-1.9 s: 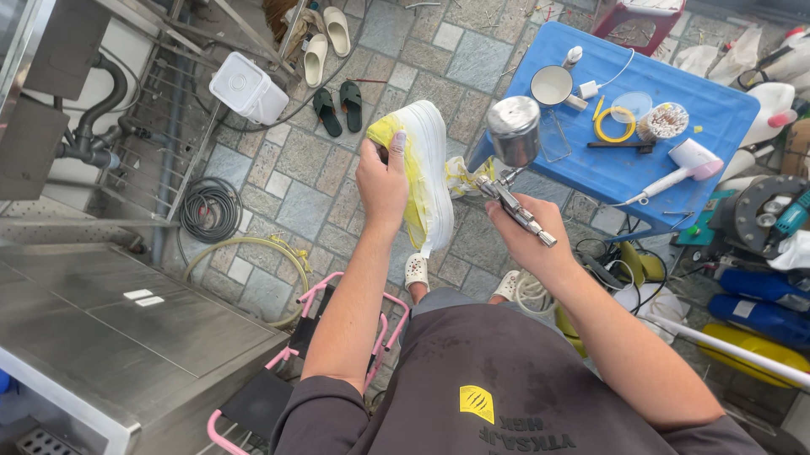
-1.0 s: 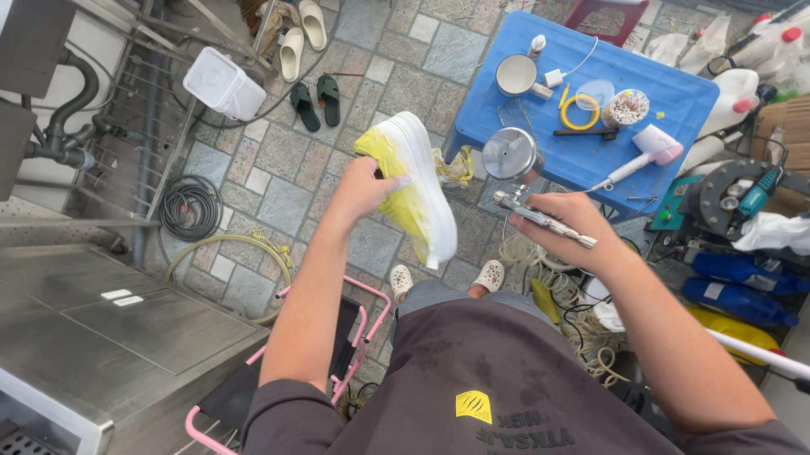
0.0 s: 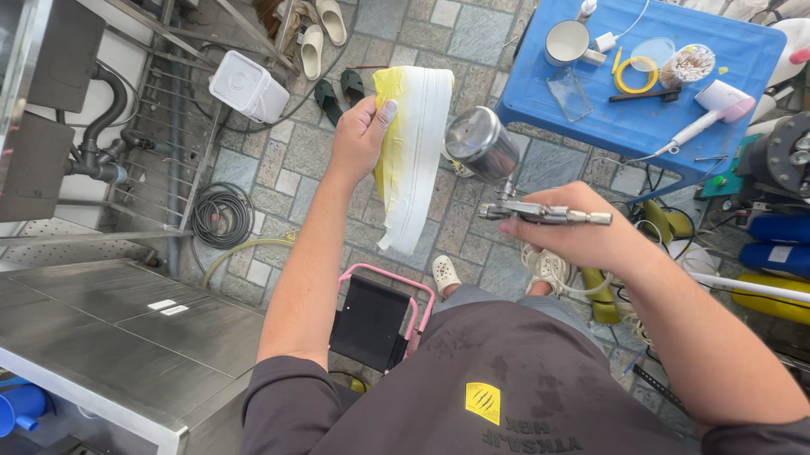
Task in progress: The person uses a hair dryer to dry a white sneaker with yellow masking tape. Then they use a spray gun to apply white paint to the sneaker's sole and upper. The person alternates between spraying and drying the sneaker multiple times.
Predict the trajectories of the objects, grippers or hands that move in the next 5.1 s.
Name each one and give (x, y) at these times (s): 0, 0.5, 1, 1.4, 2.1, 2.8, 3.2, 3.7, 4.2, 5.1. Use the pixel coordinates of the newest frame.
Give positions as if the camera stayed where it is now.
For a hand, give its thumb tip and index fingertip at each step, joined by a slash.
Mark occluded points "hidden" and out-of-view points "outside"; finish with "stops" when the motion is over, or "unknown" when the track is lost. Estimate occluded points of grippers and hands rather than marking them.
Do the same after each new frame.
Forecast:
white sneaker with yellow masking tape: (410, 154) (427, 160) (421, 153) (421, 152) (424, 156) (394, 211) (366, 200) (376, 179) (376, 172) (384, 174)
metal spray gun with paint cup: (506, 197) (515, 186) (505, 199) (504, 221) (502, 207) (582, 198) (539, 227) (489, 201) (481, 203) (492, 172)
left hand: (392, 104)/(397, 108) (411, 102)/(405, 114) (406, 99)/(394, 119) (404, 97)/(394, 119) (405, 97)/(394, 116) (387, 209)/(381, 201) (355, 192)/(345, 203) (347, 155)/(348, 166) (349, 147)/(350, 161) (358, 149)/(361, 158)
right hand: (506, 226)/(517, 233) (515, 213)/(533, 212) (510, 229)/(519, 226) (511, 248)/(523, 251) (501, 236)/(514, 238) (564, 223)/(564, 230) (538, 249)/(546, 249) (508, 226)/(515, 220) (500, 227)/(500, 214) (497, 198)/(503, 190)

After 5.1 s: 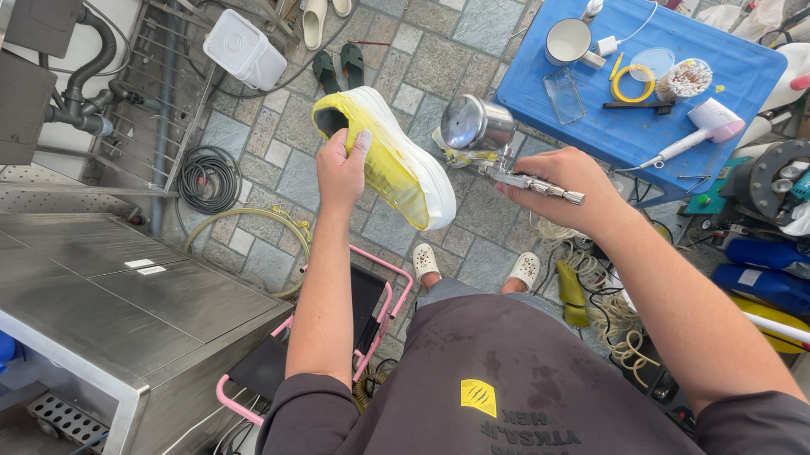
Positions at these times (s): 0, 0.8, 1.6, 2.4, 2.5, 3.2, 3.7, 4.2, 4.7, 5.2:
white sneaker with yellow masking tape: (390, 159) (399, 163) (412, 181) (412, 183) (415, 183) (413, 181) (399, 208) (382, 200) (406, 185) (415, 183)
metal spray gun with paint cup: (502, 167) (507, 176) (529, 181) (518, 195) (522, 188) (522, 191) (544, 209) (536, 224) (520, 174) (519, 152)
left hand: (366, 131)/(367, 141) (371, 125)/(367, 141) (370, 143)/(370, 161) (372, 152)/(380, 169) (372, 151)/(380, 168) (372, 149)/(379, 167) (395, 212)/(390, 205) (366, 191)/(356, 201) (386, 190)/(383, 177) (391, 190)/(390, 172)
right hand: (505, 195)/(512, 187) (507, 205)/(521, 202) (524, 206)/(536, 207) (517, 222)/(530, 228) (523, 212)/(530, 218) (521, 215)/(536, 217) (532, 235)/(541, 232) (523, 247)/(533, 249) (506, 195)/(522, 204) (511, 173)/(522, 178)

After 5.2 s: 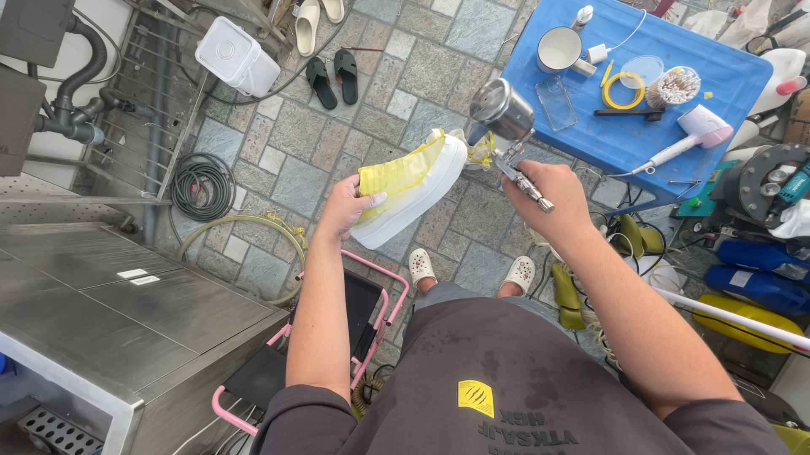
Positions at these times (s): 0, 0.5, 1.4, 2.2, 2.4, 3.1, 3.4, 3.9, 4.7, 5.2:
white sneaker with yellow masking tape: (408, 190) (406, 187) (416, 179) (414, 176) (413, 170) stops
metal spray gun with paint cup: (510, 158) (497, 190) (502, 183) (493, 189) (482, 199) (479, 211) (492, 190) (477, 231) (485, 207) (475, 238)
left hand: (384, 197)/(383, 179) (384, 195)/(382, 175) (393, 188)/(392, 172) (391, 174)/(394, 172) (392, 169)/(396, 167) (395, 167)/(397, 165) stops
right hand: (503, 178)/(514, 183) (489, 217)/(503, 227) (498, 210)/(514, 214) (483, 213)/(497, 214) (480, 226)/(490, 221) (477, 234)/(486, 242) (487, 216)/(497, 215) (480, 259)/(491, 262) (485, 234)/(497, 231) (475, 264)/(489, 269)

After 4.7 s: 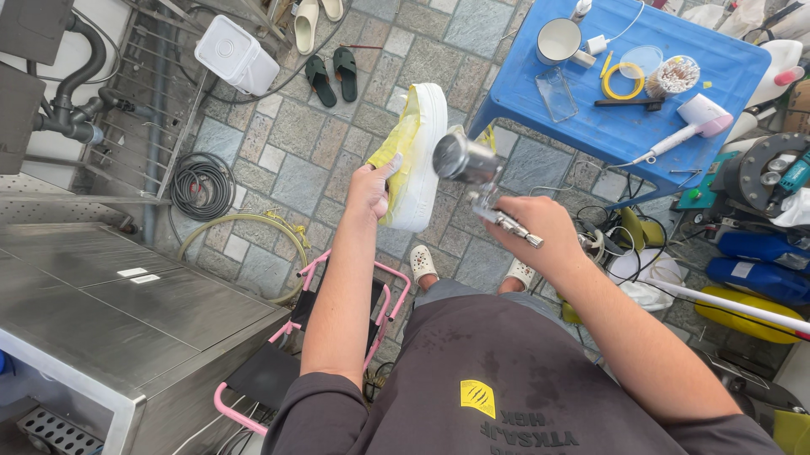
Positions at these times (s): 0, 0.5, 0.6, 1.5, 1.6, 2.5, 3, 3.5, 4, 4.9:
white sneaker with yellow masking tape: (413, 159) (412, 159) (413, 160) (419, 166) (417, 167) (419, 169) (416, 173) (415, 173) (415, 176) (409, 171)
metal spray gun with paint cup: (486, 197) (476, 229) (474, 223) (511, 172) (499, 199) (561, 148) (528, 179) (535, 154) (529, 181) (494, 197)
left hand: (397, 158)/(399, 155) (397, 159)/(399, 155) (398, 159)/(400, 155) (397, 164)/(401, 162) (394, 165)/(401, 164) (390, 167)/(398, 166) (391, 175)/(397, 167) (388, 191)/(392, 174) (389, 205)/(391, 180) (388, 159)/(399, 161)
right hand: (486, 224)/(498, 222) (476, 254)/(490, 260) (476, 247)/(489, 253) (505, 203)/(518, 211) (499, 229)/(510, 235) (536, 172)/(550, 183) (519, 207)/(527, 215) (523, 180)/(539, 189) (528, 209)/(541, 221) (496, 223)/(508, 219)

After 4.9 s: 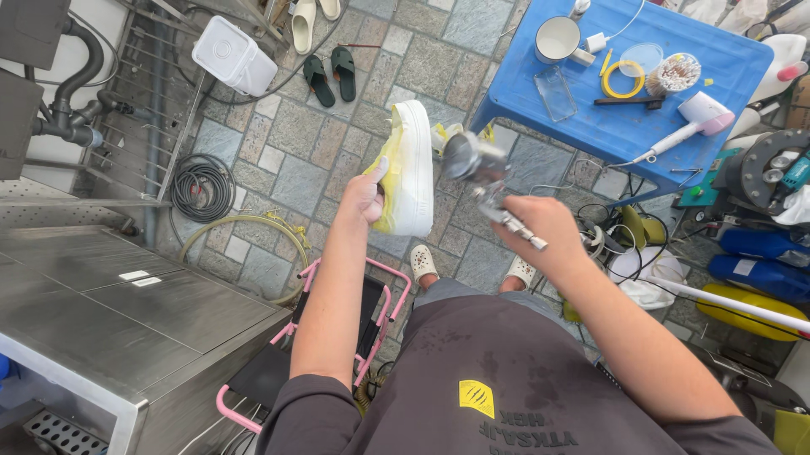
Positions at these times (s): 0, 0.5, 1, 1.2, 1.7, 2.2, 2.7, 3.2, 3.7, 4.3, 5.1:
white sneaker with yellow masking tape: (405, 171) (406, 161) (417, 164) (407, 187) (414, 212) (413, 185) (418, 185) (428, 161) (525, 194) (633, 244) (724, 231)
metal spray gun with paint cup: (491, 197) (478, 223) (497, 180) (523, 185) (516, 204) (483, 213) (487, 208) (564, 192) (776, 394) outside outside
left hand: (384, 159)/(395, 161) (390, 154)/(398, 151) (408, 162)/(410, 152) (407, 194)/(402, 185) (405, 230)/(410, 208) (411, 186)/(399, 168) (415, 177)/(404, 161) (419, 180)/(411, 138) (527, 146)/(527, 125) (696, 189)/(699, 167) (752, 203)/(751, 175)
right hand: (493, 223)/(505, 219) (485, 248)/(496, 247) (490, 205)/(506, 208) (513, 212)/(528, 215) (509, 229)/(516, 225) (488, 240)/(504, 236) (488, 234)/(503, 242) (543, 213)/(547, 209) (719, 378)/(712, 366) (782, 320)/(786, 327) outside/(772, 304)

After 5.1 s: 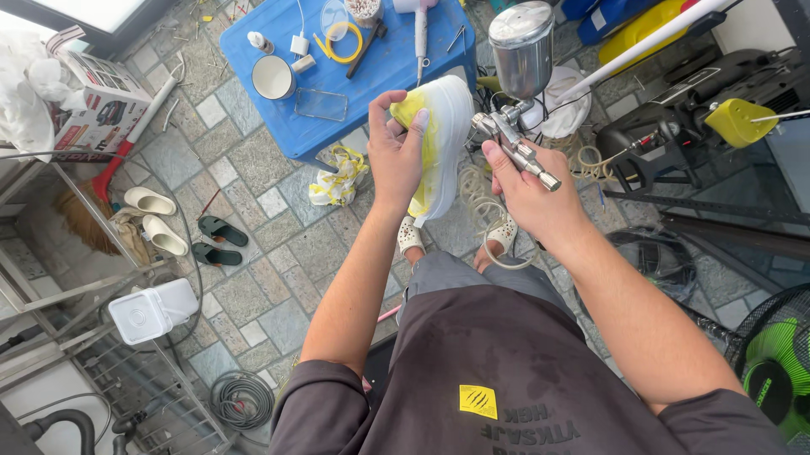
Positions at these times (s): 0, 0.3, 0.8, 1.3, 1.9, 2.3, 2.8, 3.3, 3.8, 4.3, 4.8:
white sneaker with yellow masking tape: (435, 145) (424, 137) (418, 146) (407, 139) (414, 137) (411, 127) (408, 126) (405, 126) (398, 126) (399, 131) (406, 142)
metal spray gun with paint cup: (511, 114) (491, 146) (474, 136) (467, 166) (514, 160) (484, 159) (448, 148) (484, 162) (436, 138) (475, 176) (478, 147)
left hand: (423, 114)/(403, 98) (409, 106)/(391, 91) (383, 106)/(370, 94) (375, 105)/(367, 92) (397, 135)/(351, 93) (393, 130)/(340, 103) (397, 133)/(343, 106) (389, 132)/(335, 104) (395, 144)/(347, 102) (378, 140)/(337, 91) (382, 147)/(353, 95)
right hand: (488, 147)/(495, 173) (470, 177)/(477, 201) (455, 167)/(463, 188) (451, 194)/(461, 214) (492, 193)/(496, 193) (468, 194)/(474, 194) (436, 187)/(442, 186) (474, 195)/(487, 203) (427, 180)/(431, 178) (466, 205)/(482, 221) (462, 187)/(463, 178)

